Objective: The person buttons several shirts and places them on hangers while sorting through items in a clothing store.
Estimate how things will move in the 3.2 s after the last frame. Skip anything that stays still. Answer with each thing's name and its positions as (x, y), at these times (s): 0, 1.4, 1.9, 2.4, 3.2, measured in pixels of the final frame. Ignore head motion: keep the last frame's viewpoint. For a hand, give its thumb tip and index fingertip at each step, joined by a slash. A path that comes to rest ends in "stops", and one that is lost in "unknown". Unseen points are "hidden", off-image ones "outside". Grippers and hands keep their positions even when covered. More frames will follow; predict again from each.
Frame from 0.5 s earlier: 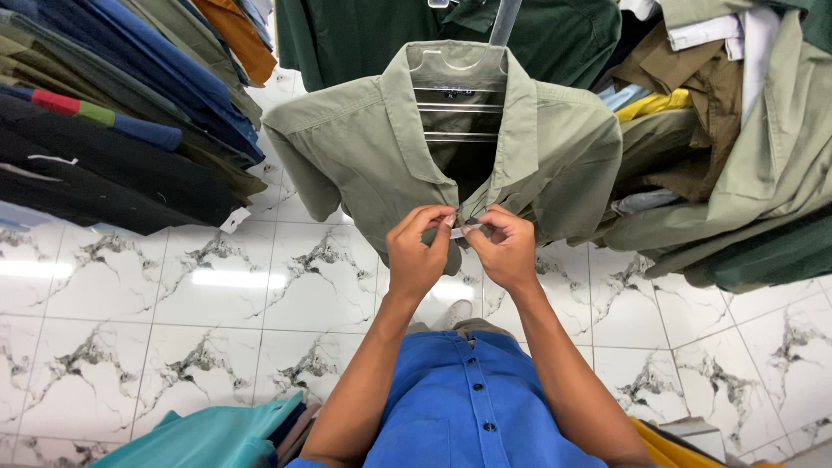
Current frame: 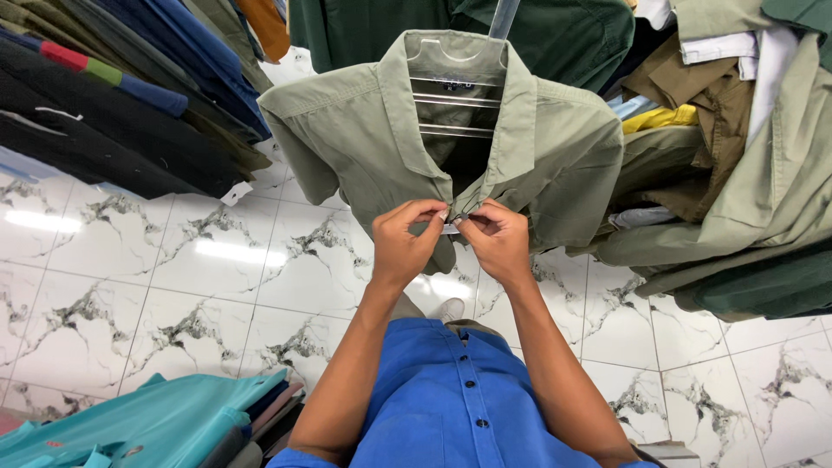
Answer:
sage green short-sleeved shirt on a clear hanger: (445, 151) (438, 134) (436, 134) (435, 134) (435, 143)
left hand: (440, 210)/(444, 207) (418, 181)/(422, 181) (417, 179)/(423, 180) (415, 182)/(419, 181) (423, 204)/(426, 191)
right hand: (459, 217)/(463, 225) (433, 203)/(437, 204) (425, 199)/(433, 194) (434, 196)/(435, 206) (433, 205)/(443, 194)

